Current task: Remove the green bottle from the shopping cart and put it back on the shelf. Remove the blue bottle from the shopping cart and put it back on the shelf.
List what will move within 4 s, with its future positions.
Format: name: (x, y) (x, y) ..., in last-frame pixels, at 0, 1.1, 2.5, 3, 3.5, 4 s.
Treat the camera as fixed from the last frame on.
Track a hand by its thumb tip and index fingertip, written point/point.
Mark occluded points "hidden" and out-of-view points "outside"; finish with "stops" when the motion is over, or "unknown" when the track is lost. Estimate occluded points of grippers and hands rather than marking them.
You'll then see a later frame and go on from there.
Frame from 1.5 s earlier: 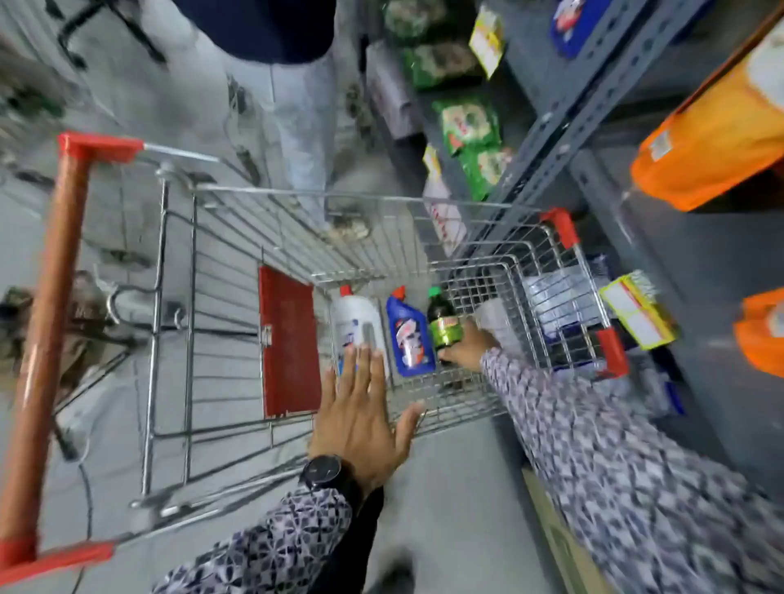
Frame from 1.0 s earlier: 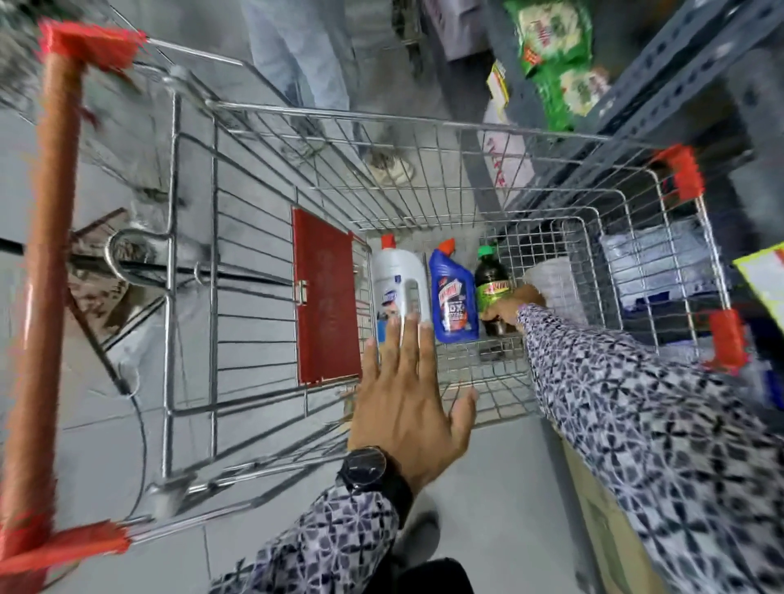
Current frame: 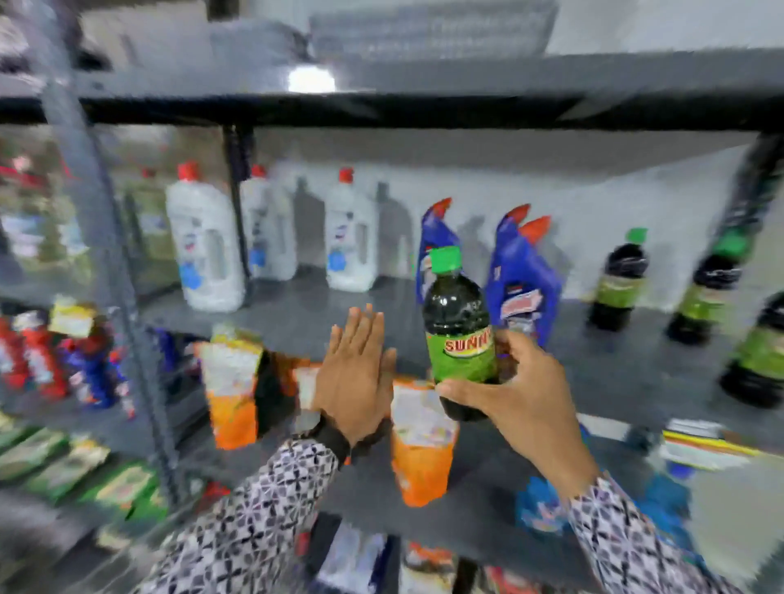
dark Sunny bottle with green cap and label: (459, 337) (628, 317) hidden hidden hidden (624, 317)
blue Harpic bottle: hidden hidden outside outside (228, 527) (545, 445)
left hand: (389, 353)/(376, 319) (456, 338)/(450, 321) outside outside (198, 567)/(206, 528) (507, 491)/(504, 432)
right hand: (440, 393)/(469, 352) (590, 349)/(639, 329) outside outside (241, 563)/(240, 534) (571, 507)/(569, 463)

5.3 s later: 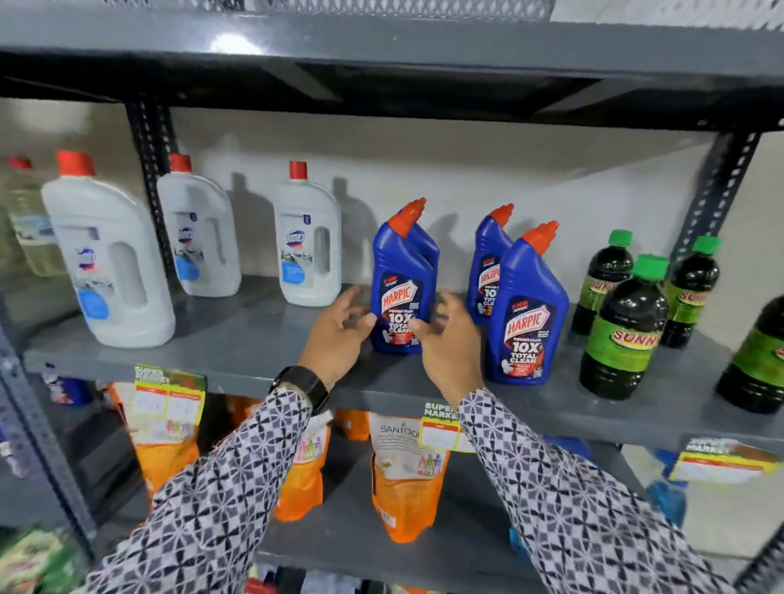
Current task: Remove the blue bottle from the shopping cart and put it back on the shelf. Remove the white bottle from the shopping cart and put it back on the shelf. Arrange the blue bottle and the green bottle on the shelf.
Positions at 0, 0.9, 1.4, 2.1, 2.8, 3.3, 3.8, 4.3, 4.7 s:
white Domex bottle with red cap: outside outside outside outside (458, 485) (359, 377) (275, 280) (273, 267) (266, 270)
left hand: (372, 316)/(364, 287) outside outside outside (407, 495)/(408, 448) (303, 385)/(321, 343) (237, 290)/(247, 263) (232, 327)/(244, 298) (226, 332)/(241, 299)
right hand: (413, 322)/(433, 290) outside outside outside (513, 516)/(507, 486) (400, 416)/(411, 386) (297, 308)/(315, 285) (281, 339)/(297, 308) (272, 340)/(292, 308)

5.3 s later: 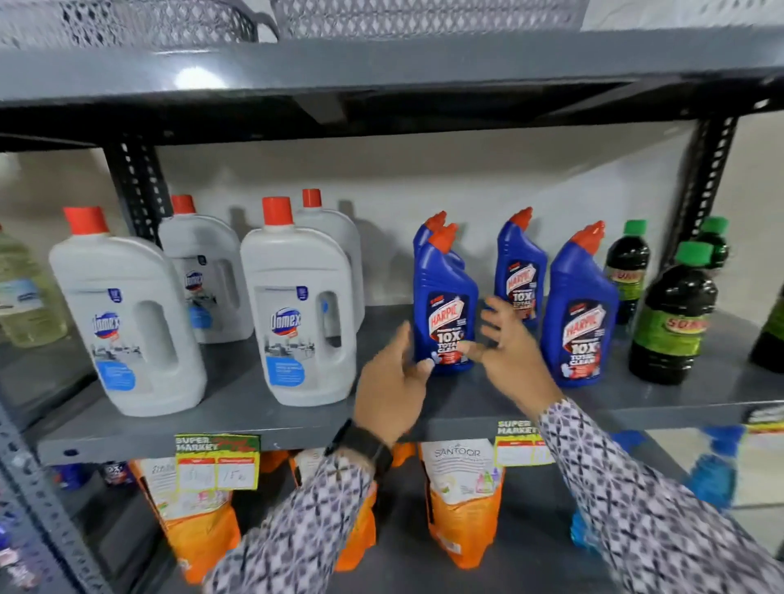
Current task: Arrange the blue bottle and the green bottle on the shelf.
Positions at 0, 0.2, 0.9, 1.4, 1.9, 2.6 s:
dark Sunny bottle with green cap and label: (674, 318) (674, 318) (674, 318) (674, 318) (679, 314) (719, 312)
blue Harpic bottle: (445, 306) (447, 306) (462, 320) stops
left hand: (429, 363)/(411, 321) (440, 344)/(433, 316) (448, 368)/(439, 327) (462, 363)/(465, 332) (693, 347)/(659, 301) (721, 350)/(697, 317)
right hand: (459, 348)/(478, 303) (465, 352)/(469, 317) (488, 364)/(494, 328) (578, 375)/(578, 330) (690, 361)/(688, 308) (734, 357)/(726, 310)

